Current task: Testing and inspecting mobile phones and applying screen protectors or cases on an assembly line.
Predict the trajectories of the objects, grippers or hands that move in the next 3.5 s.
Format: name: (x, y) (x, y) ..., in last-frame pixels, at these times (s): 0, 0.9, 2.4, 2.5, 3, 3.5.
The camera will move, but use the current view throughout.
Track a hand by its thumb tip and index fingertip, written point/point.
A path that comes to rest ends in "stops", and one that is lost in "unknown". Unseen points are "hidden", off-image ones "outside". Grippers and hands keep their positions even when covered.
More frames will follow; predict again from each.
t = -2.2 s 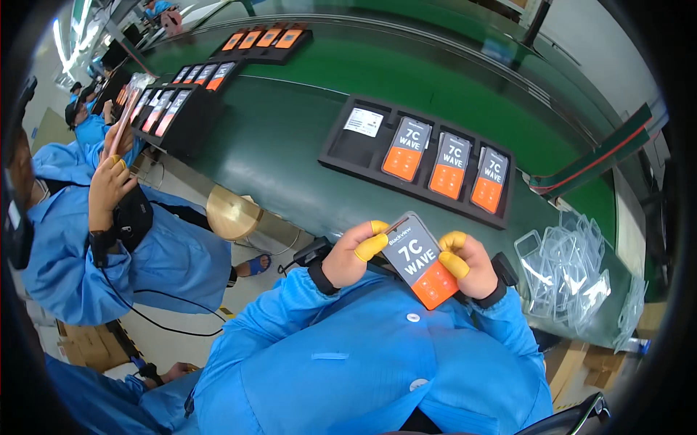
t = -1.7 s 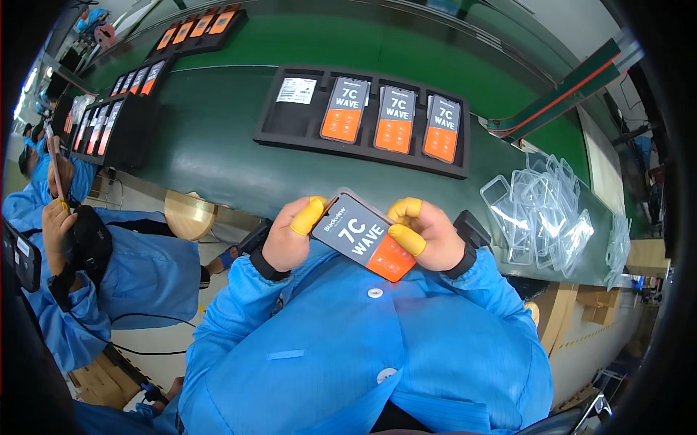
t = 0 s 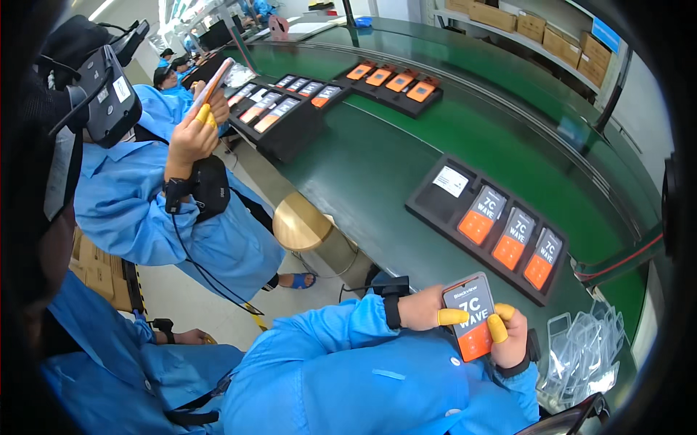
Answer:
orange phone with 7C WAVE screen film and clear case: (472, 316) (466, 302) (451, 282) (452, 284) (461, 287) (460, 288)
left hand: (463, 321)/(477, 299) (458, 302)/(470, 285) (431, 273)/(441, 258) (432, 275)/(442, 259) (444, 284)/(451, 271) (457, 303)/(467, 307)
right hand: (491, 317)/(487, 314) (495, 320)/(487, 326) (471, 319)/(462, 322) (468, 321)/(461, 324) (476, 323)/(468, 333) (474, 323)/(464, 327)

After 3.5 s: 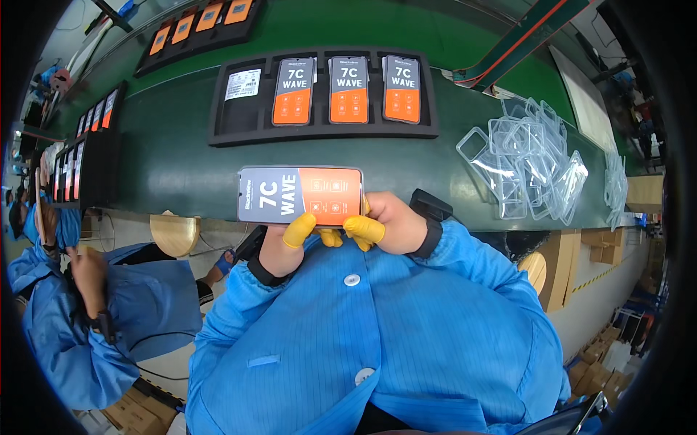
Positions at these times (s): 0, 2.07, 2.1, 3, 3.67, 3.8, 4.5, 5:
orange phone with 7C WAVE screen film and clear case: (301, 196) (386, 199) (386, 200) (392, 190) (393, 192) (392, 193) (393, 189) (398, 186)
left hand: (308, 215)/(330, 206) (344, 232)/(358, 234) (344, 233)/(358, 235) (351, 236)/(363, 235) (347, 235)/(368, 228) (346, 237)/(367, 230) (367, 242)/(378, 243) (366, 229)/(377, 230)
right hand: (346, 223)/(342, 230) (371, 235)/(358, 233) (372, 235)/(359, 233) (377, 225)/(364, 215) (370, 224)/(357, 227) (369, 226)/(356, 230) (388, 211)/(368, 224) (381, 213)/(366, 221)

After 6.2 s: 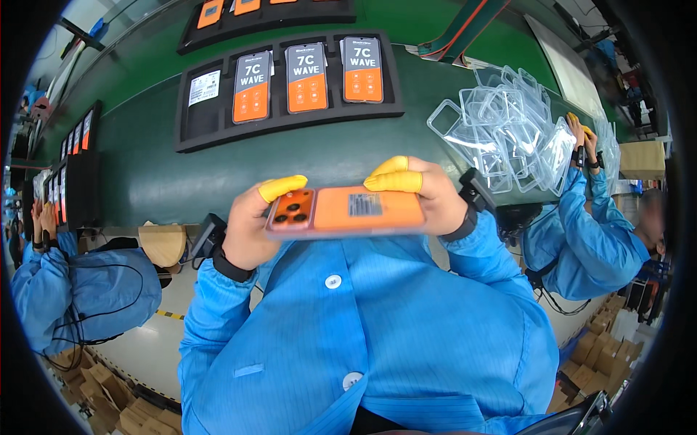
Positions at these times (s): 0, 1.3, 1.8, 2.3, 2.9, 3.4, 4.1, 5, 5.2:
orange phone with 7C WAVE screen film and clear case: (345, 211) (318, 199) (304, 211) (308, 206) (306, 201) (315, 174) (304, 160) (200, 95) (209, 100)
left hand: (304, 216)/(301, 185) (275, 194)/(259, 162) (246, 177)/(247, 155) (254, 164)/(257, 140) (259, 159)/(260, 132) (269, 180)/(270, 160) (246, 164)/(258, 149) (188, 83)/(190, 88) (198, 88)/(200, 93)
right hand: (381, 210)/(369, 188) (356, 187)/(350, 159) (343, 208)/(342, 181) (348, 213)/(351, 183) (348, 205)/(352, 179) (342, 196)/(336, 180) (330, 191)/(317, 195) (378, 158)/(371, 150) (374, 163)/(366, 154)

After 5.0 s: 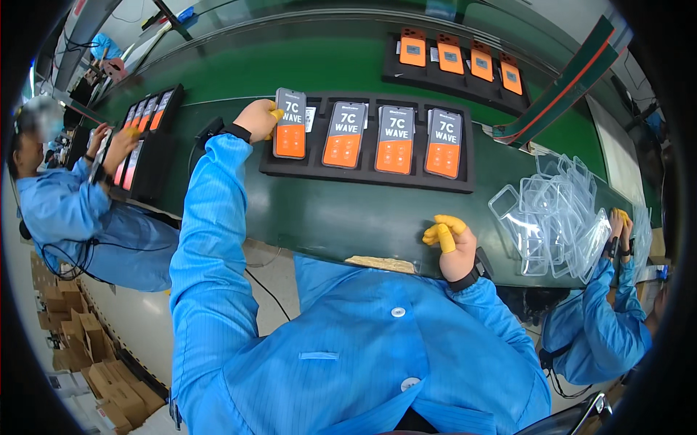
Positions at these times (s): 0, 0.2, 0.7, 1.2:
left hand: (282, 111)/(282, 115) (290, 117)/(289, 121) (286, 115)/(278, 107) (263, 150)/(259, 137)
right hand: (441, 228)/(437, 220) (436, 232)/(431, 221) (433, 231)/(430, 221) (464, 184)/(474, 172)

